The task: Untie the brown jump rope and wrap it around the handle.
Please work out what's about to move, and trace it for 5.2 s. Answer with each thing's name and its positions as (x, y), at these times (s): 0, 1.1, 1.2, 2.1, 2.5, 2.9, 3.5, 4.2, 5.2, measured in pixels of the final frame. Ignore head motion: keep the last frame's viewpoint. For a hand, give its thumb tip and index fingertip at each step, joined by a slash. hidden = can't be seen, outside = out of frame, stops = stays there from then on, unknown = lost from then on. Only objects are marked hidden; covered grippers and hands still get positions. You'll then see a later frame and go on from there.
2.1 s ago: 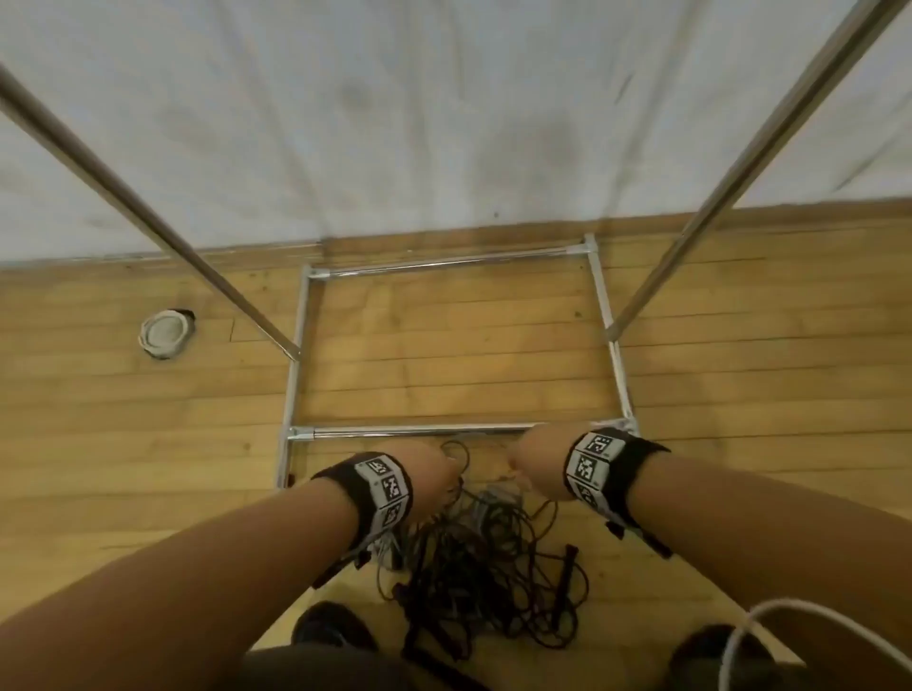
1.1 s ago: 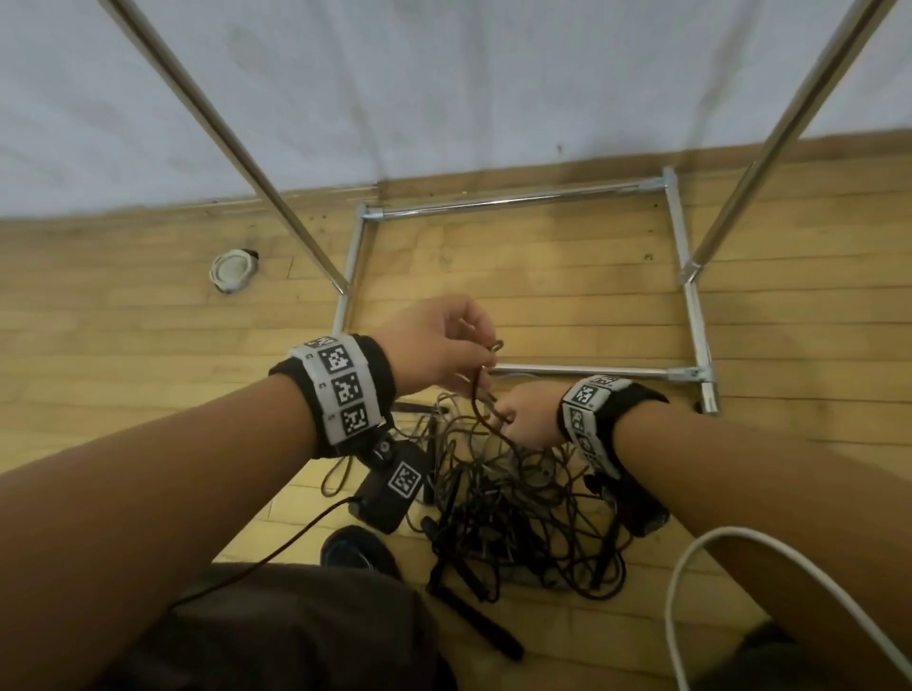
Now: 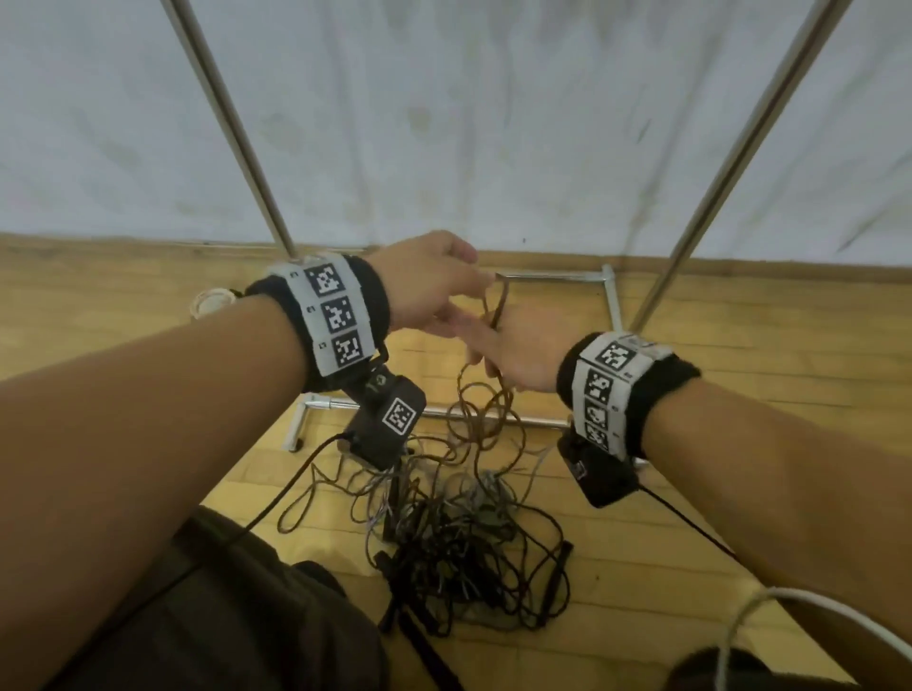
brown jump rope: (482, 399) (528, 313) (516, 308) (456, 375) (452, 464) (455, 444) (450, 441) (484, 445) (484, 323)
left hand: (491, 279)/(481, 266) (547, 304)/(530, 263) (541, 258)/(510, 202) (464, 305)/(454, 305) (485, 452)/(454, 465) (490, 515)/(460, 519) (441, 525)/(467, 508) (495, 377)/(500, 331) (554, 182)/(524, 216)
right hand: (453, 314)/(476, 364) (693, 65)/(615, 116) (634, 107)/(588, 163) (473, 421)/(469, 421) (548, 498)/(546, 505) (546, 551)/(554, 562) (530, 520)/(528, 522) (504, 362)/(508, 334) (547, 213)/(523, 217)

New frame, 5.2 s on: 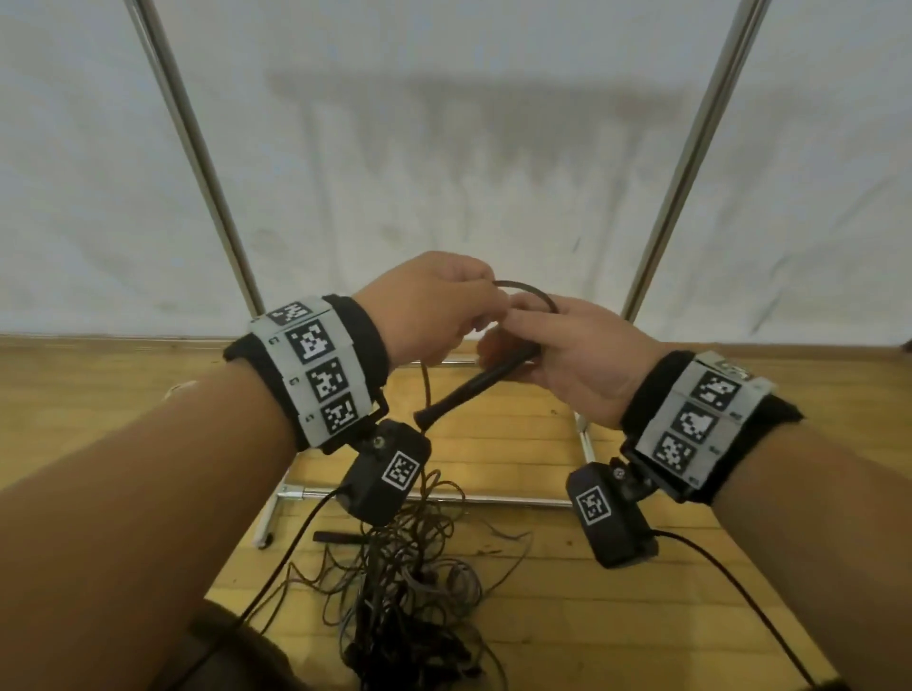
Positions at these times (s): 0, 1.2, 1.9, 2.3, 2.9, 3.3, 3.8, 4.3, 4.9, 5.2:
brown jump rope: (456, 406) (446, 393) (436, 388) (439, 365) (468, 345) (435, 384) (433, 370) (459, 351) (442, 416) (431, 427)
left hand: (501, 302)/(481, 326) (454, 251)/(464, 287) (466, 358)/(473, 366) (284, 426)/(280, 431) (482, 430)/(496, 424) (444, 283)/(453, 309) (424, 240)/(451, 287) (452, 415)/(449, 424) (464, 335)/(467, 354) (465, 380)/(453, 387)
right hand: (499, 322)/(482, 323) (436, 333)/(445, 353) (472, 282)/(461, 308) (675, 172)/(652, 196) (518, 217)/(495, 242) (475, 337)/(462, 355) (441, 263)/(436, 304) (549, 145)/(529, 179) (454, 315)/(458, 355) (465, 306)/(453, 315)

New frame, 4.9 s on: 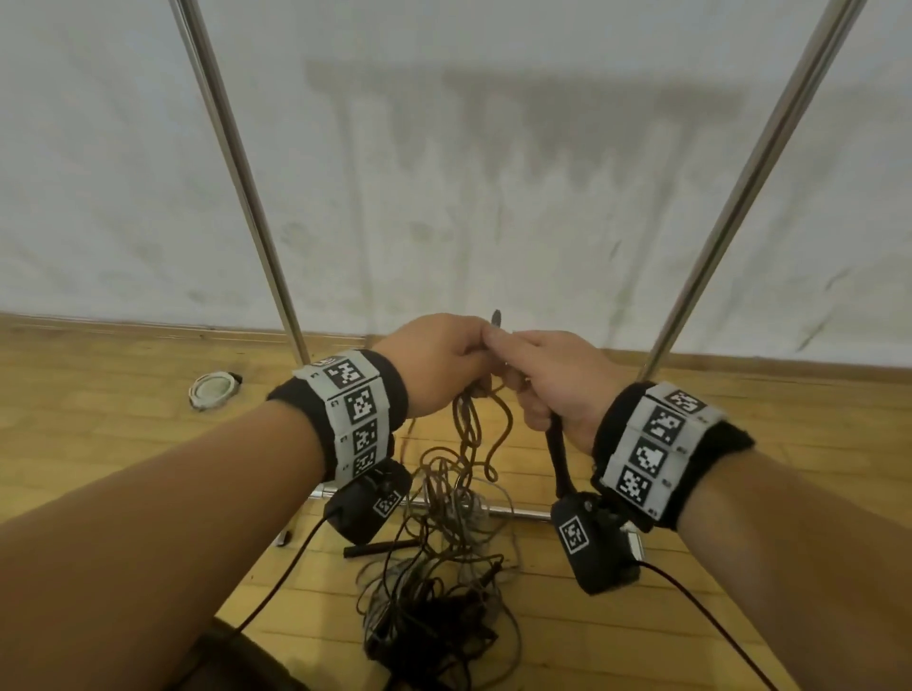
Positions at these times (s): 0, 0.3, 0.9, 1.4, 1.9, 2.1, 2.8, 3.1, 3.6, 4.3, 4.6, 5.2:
brown jump rope: (470, 435) (458, 446) (453, 444) (449, 429) (484, 392) (485, 445) (471, 399) (460, 400) (436, 410) (470, 428) (469, 436) (462, 456)
left hand: (499, 350)/(501, 370) (498, 398)/(484, 405) (469, 362)/(468, 365) (456, 283)/(442, 290) (433, 291)/(433, 293) (448, 364)/(449, 346) (467, 358)/(448, 365) (412, 304)/(406, 332) (324, 427)/(343, 395) (469, 424)/(451, 437) (480, 370)/(461, 393) (474, 434)/(477, 379)
right hand: (490, 329)/(491, 371) (502, 319)/(489, 329) (461, 351)/(466, 377) (421, 425)/(432, 435) (464, 288)/(462, 338) (446, 365)/(478, 416) (502, 278)/(489, 321) (532, 280)/(518, 320) (578, 208)/(548, 262) (760, 105)/(694, 142) (508, 371)/(507, 384) (471, 384)/(478, 404)

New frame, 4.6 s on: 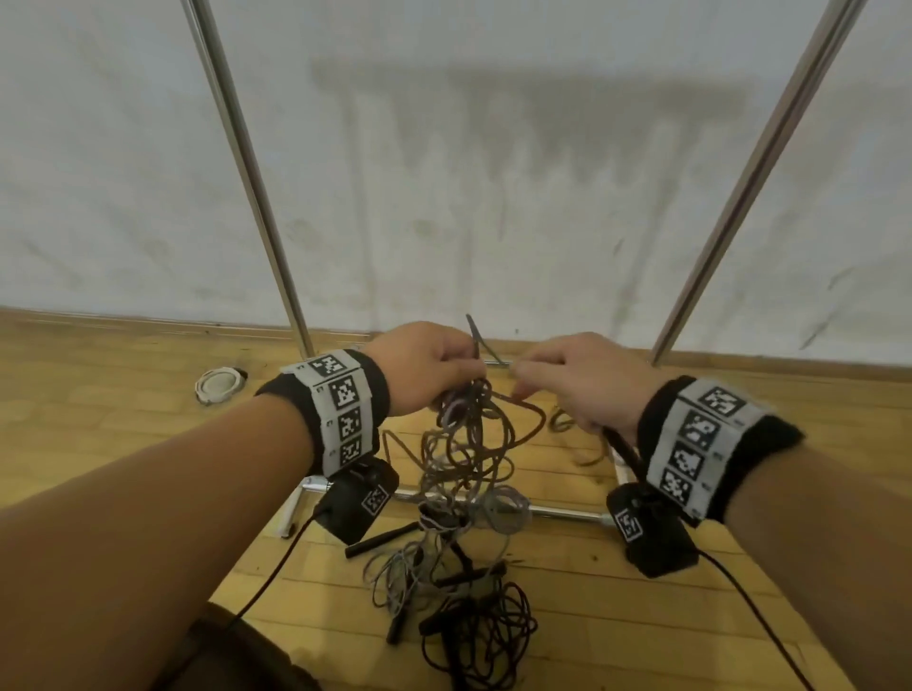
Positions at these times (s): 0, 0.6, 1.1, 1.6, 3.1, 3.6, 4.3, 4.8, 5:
brown jump rope: (473, 427) (466, 446) (470, 406) (464, 424) (446, 494) (465, 457) (447, 321) (424, 435) (426, 426)
left hand: (485, 363)/(466, 385) (479, 425)/(482, 372) (447, 377)/(455, 361) (451, 376)/(460, 363) (330, 453)/(359, 418) (488, 445)/(498, 431) (436, 224)/(448, 215) (414, 468)/(413, 481) (427, 368)/(430, 385)
right hand: (512, 363)/(511, 377) (476, 376)/(483, 395) (559, 305)/(554, 309) (502, 342)/(497, 354) (555, 305)/(527, 305) (596, 252)/(560, 215) (403, 459)/(397, 470) (710, 146)/(685, 160) (598, 265)/(593, 268)

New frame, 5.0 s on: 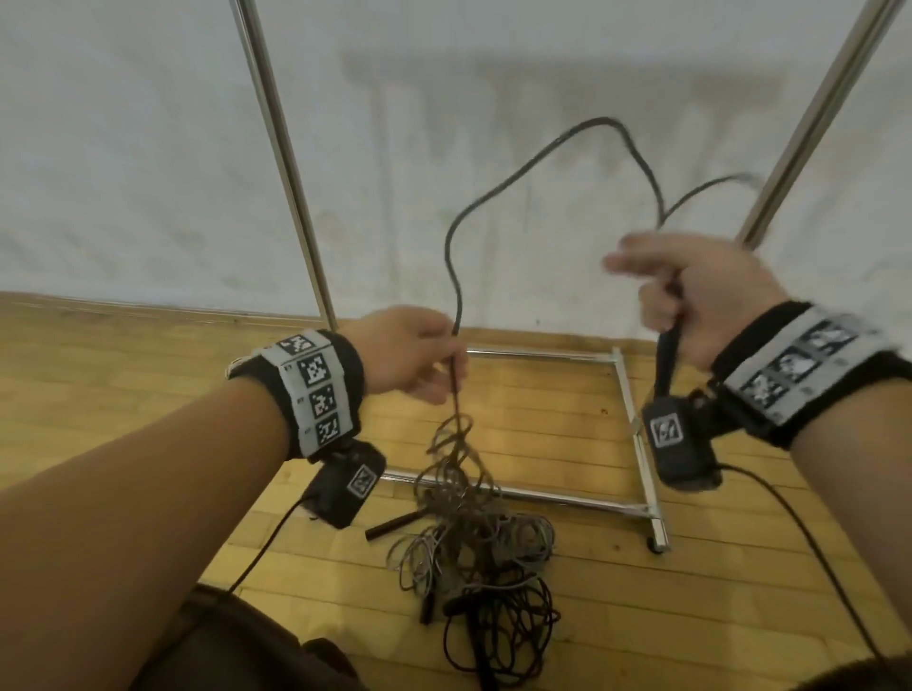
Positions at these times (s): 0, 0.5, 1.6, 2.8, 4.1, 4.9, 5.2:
brown jump rope: (459, 406) (514, 395) (478, 373) (494, 397) (491, 398) (514, 410) (516, 416)
left hand: (460, 350)/(462, 367) (527, 303)/(526, 285) (436, 406)/(436, 387) (485, 367)/(473, 405) (471, 262)/(495, 239) (532, 376)/(529, 338) (511, 375)/(504, 233)
right hand: (632, 250)/(625, 253) (499, 326)/(509, 364) (843, 14)/(795, 68) (518, 308)/(521, 342) (539, 324)/(539, 352) (529, 285)/(522, 320) (547, 268)/(520, 300)

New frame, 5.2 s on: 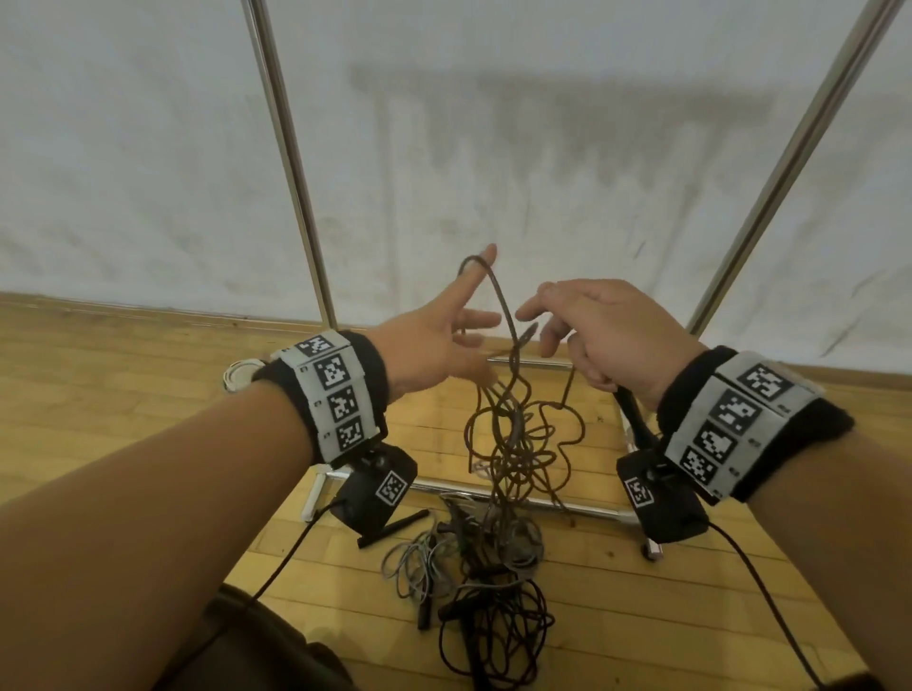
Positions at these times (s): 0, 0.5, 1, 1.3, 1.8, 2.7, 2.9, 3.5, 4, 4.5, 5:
brown jump rope: (516, 420) (483, 422) (475, 424) (467, 418) (474, 413) (481, 404) (476, 397) (505, 391) (471, 401) (460, 428) (492, 415)
left hand: (511, 380)/(506, 244) (493, 326)/(550, 282) (492, 398)/(501, 377) (448, 421)/(456, 411) (457, 369)/(456, 363) (475, 397)/(470, 379) (446, 392)/(473, 367) (449, 382)/(455, 389) (451, 385)/(436, 377) (459, 375)/(448, 385) (496, 359)/(484, 373)
right hand: (547, 277)/(520, 308) (534, 343)/(517, 311) (606, 220)/(573, 224) (787, 93)/(760, 104) (624, 255)/(613, 256) (522, 326)/(517, 333) (536, 317)/(525, 317) (615, 258)/(604, 266) (630, 265)/(616, 278) (731, 422)/(733, 424) (530, 363)/(521, 364)

